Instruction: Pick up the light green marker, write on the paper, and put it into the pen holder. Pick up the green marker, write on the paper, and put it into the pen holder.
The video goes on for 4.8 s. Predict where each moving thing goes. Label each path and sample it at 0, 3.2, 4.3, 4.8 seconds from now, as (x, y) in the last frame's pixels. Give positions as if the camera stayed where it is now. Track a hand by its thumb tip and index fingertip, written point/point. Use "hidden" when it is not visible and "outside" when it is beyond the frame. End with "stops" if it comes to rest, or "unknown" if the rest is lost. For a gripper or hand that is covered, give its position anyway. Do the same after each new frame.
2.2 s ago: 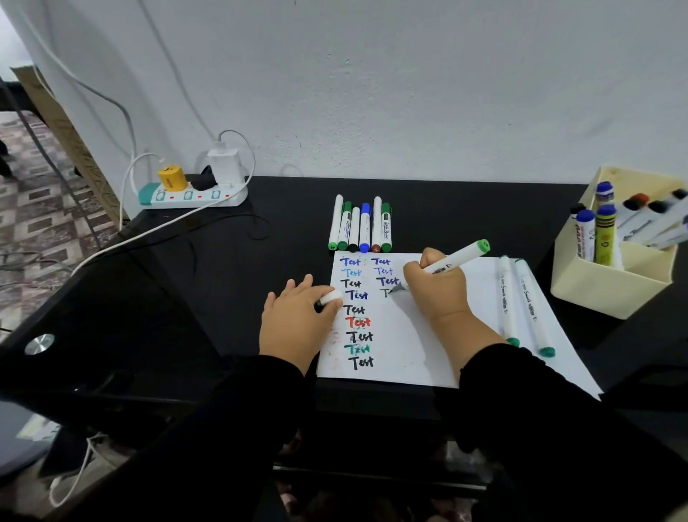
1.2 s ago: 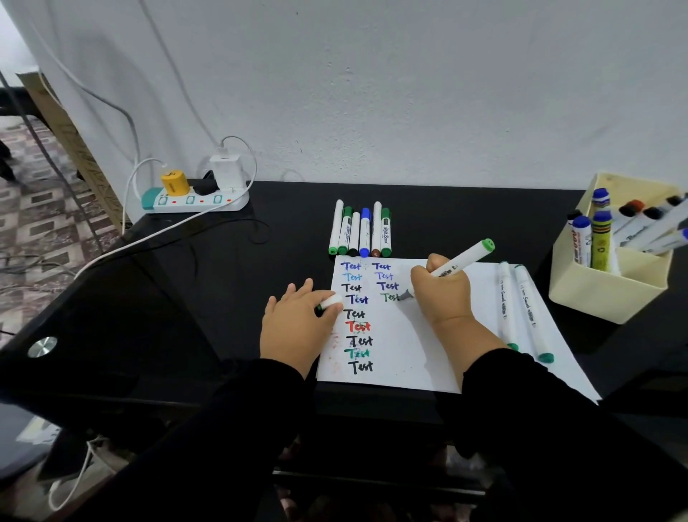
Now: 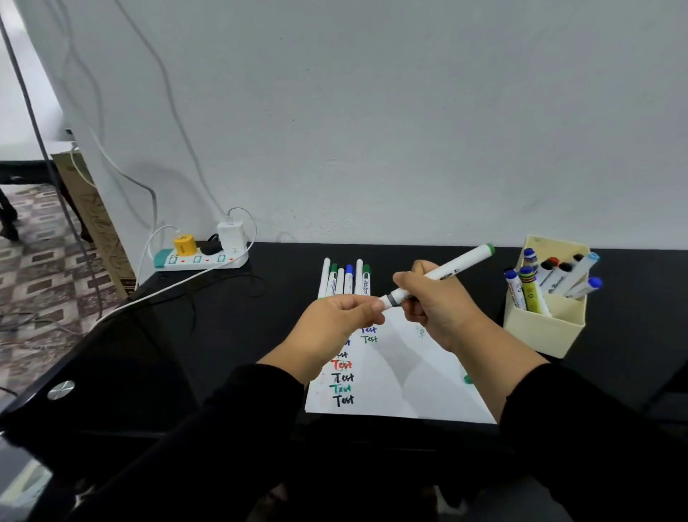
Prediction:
light green marker: (439, 274) (520, 289) stops
green whiteboard marker: (367, 281) (367, 281) (374, 279) (396, 276)
left hand: (383, 300)/(386, 309) (333, 342)/(321, 321) (332, 342)/(321, 320) (334, 337)/(316, 313)
right hand: (395, 277)/(423, 285) (426, 291)/(433, 285) (377, 277)/(382, 287) (415, 284)/(414, 295)

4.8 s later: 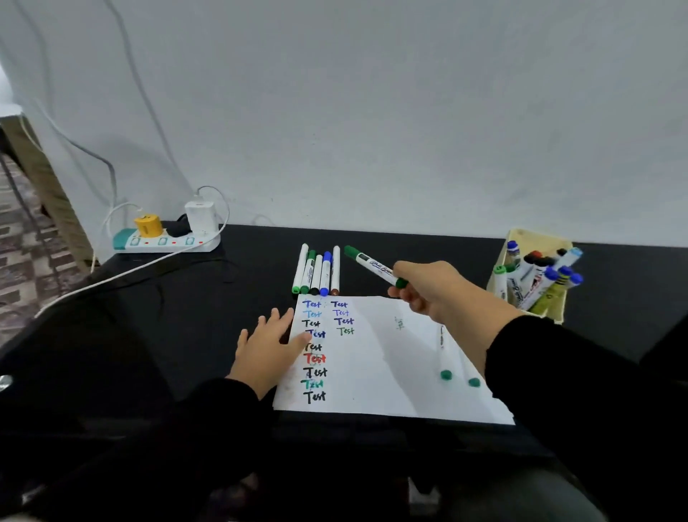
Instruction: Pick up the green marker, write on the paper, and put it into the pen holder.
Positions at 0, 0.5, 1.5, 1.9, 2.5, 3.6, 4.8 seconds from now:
green whiteboard marker: (375, 267) (386, 288) (385, 285) (380, 273) (413, 276) (376, 323) (381, 323)
green marker cap: (353, 253) (347, 299) (355, 309) (355, 297) (300, 318) (289, 340) (289, 341)
left hand: (307, 329)/(290, 303) (357, 302)/(348, 272) (363, 308)/(351, 326) (360, 300)/(358, 317) (309, 312)/(301, 302) (297, 337)/(292, 319) (298, 337)/(295, 322)
right hand: (395, 276)/(393, 287) (422, 270)/(422, 282) (368, 286)/(371, 293) (363, 276)/(363, 281) (392, 266)/(392, 280) (363, 316)/(375, 329) (366, 319)/(378, 328)

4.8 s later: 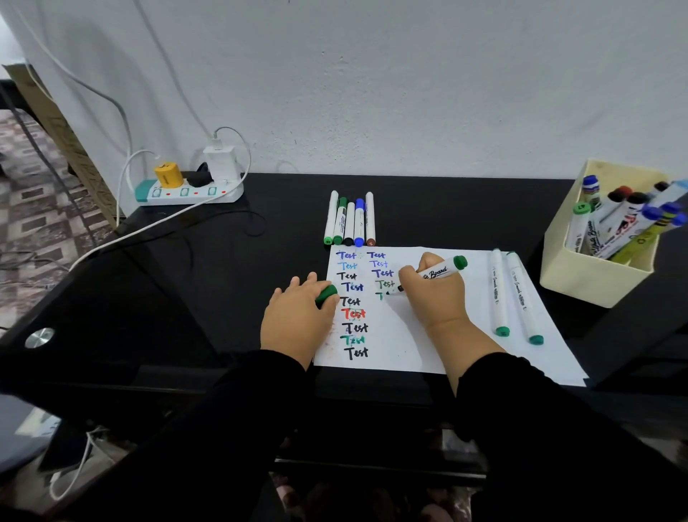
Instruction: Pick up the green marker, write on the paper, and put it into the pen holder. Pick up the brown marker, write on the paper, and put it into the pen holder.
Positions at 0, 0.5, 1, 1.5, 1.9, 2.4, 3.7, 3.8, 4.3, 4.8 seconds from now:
green whiteboard marker: (430, 274) (430, 275) (434, 274) (435, 271) (445, 268) (457, 229) (467, 225) (501, 219) (565, 227) (581, 211)
green marker cap: (326, 294) (326, 294) (326, 294) (325, 294) (325, 295) (348, 260) (408, 236) (449, 222) hidden hidden
left hand: (334, 290)/(329, 274) (335, 289)/(330, 275) (335, 290)/(329, 276) (334, 290)/(329, 274) (335, 290)/(330, 277) (364, 263)/(356, 241) (404, 245)/(394, 226) (371, 243)/(354, 230) (335, 289)/(312, 265) (335, 289)/(311, 264)
right hand: (409, 270)/(426, 280) (411, 273)/(425, 281) (417, 272)/(428, 281) (417, 273)/(432, 280) (428, 268)/(443, 272) (420, 222)/(447, 234) (439, 199)/(453, 222) (471, 189)/(476, 206) (533, 211)/(581, 216) (496, 254)/(521, 249)

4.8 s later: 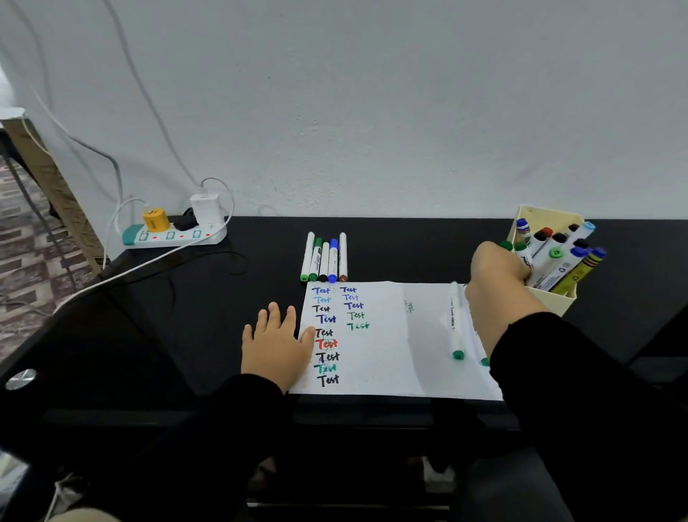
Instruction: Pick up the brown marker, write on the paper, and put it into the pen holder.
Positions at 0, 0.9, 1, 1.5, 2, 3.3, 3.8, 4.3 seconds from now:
green whiteboard marker: (514, 249) (517, 264) stops
brown marker: (343, 257) (343, 257) (343, 257) (343, 257) (342, 249) (379, 281) (396, 261) (389, 261)
white marker cap: hidden hidden hidden hidden hidden (336, 300) (353, 287) (349, 286)
left hand: (309, 322)/(288, 300) (311, 322)/(287, 300) (311, 322)/(288, 300) (310, 319)/(289, 297) (309, 322)/(287, 298) (348, 297)/(341, 271) (362, 285)/(359, 266) (352, 284)/(357, 292)
right hand: (449, 286)/(473, 281) (492, 244)/(484, 220) (429, 268)/(442, 266) (367, 264)/(368, 269) (342, 265)/(350, 273) (415, 261)/(409, 268) (372, 252)/(376, 270) (375, 261)/(377, 268)

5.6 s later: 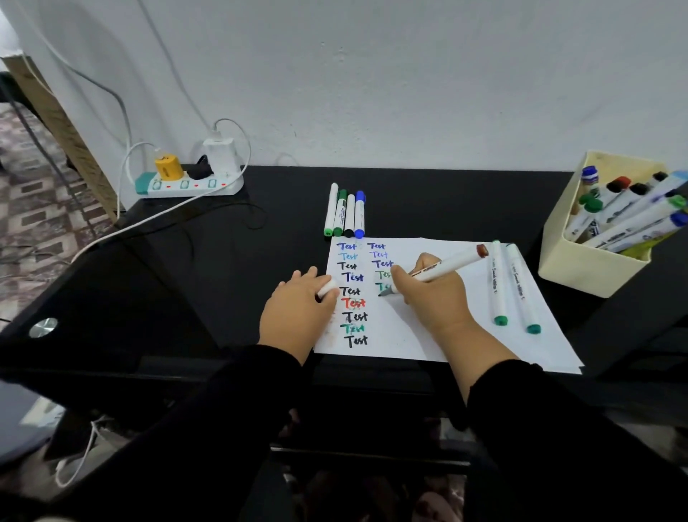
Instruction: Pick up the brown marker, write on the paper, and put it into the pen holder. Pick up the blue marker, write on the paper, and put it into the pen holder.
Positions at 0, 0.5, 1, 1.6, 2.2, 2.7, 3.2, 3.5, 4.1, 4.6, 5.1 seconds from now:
brown marker: (439, 269) (443, 270) (450, 268) (452, 267) (456, 255) (460, 221) (450, 230) (456, 240) (463, 256) (469, 280) (479, 292)
white marker cap: (326, 288) (327, 289) (326, 289) (326, 290) (323, 279) (368, 261) (381, 260) (385, 263) hidden hidden hidden
left hand: (333, 284)/(328, 268) (334, 286)/(331, 273) (334, 286)/(329, 271) (335, 285)/(329, 269) (330, 275)/(325, 256) (382, 271)/(381, 254) (377, 258)/(386, 268) (386, 260)/(392, 261) (334, 282)/(312, 258) stops
right hand: (395, 265)/(416, 281) (408, 274)/(428, 283) (417, 271)/(433, 281) (421, 271)/(439, 279) (417, 256)/(431, 266) (405, 220)/(435, 234) (400, 221)/(423, 244) (408, 229)/(426, 253) (469, 265)/(451, 227) (465, 266)/(462, 249) (475, 278)/(483, 250)

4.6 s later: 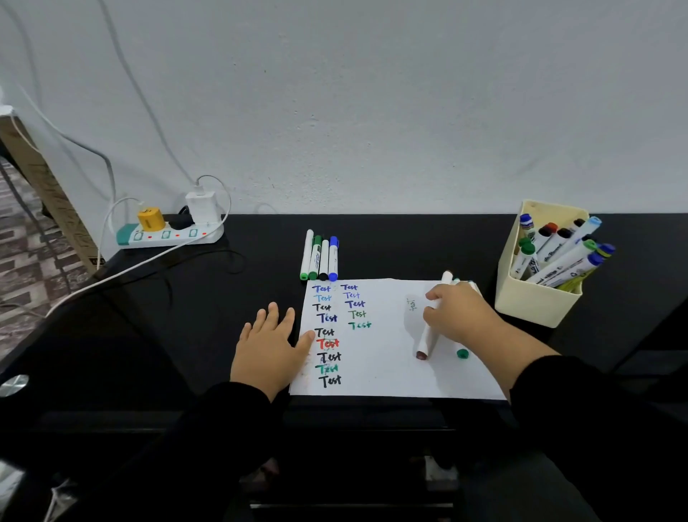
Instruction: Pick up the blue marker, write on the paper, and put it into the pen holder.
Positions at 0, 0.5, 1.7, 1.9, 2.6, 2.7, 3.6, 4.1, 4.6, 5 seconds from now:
brown marker: (433, 316) (444, 328) hidden hidden (450, 323) stops
blue whiteboard marker: (333, 258) (333, 258) (332, 256) (339, 255) (397, 274) (400, 277) (405, 271) (420, 266) (414, 277) (398, 308)
blue marker cap: (333, 241) (333, 241) (332, 241) (339, 241) (364, 291) (366, 297) (370, 294) (345, 304) (302, 313) (302, 332)
left hand: (310, 326)/(288, 301) (311, 327)/(289, 301) (308, 325)/(288, 298) (309, 326)/(289, 299) (363, 317)/(342, 277) (377, 311)/(367, 279) (379, 295)/(375, 294) (348, 303)/(343, 309) (310, 312)/(310, 314) (312, 329)/(305, 314)
right hand: (428, 305)/(426, 288) (439, 315)/(445, 288) (329, 264)/(338, 266) (338, 259)/(341, 268) (422, 253)/(418, 266) (426, 252)/(428, 261) (387, 272)/(394, 278) (400, 267)/(400, 271) (393, 258)/(391, 280) (371, 299)/(390, 315)

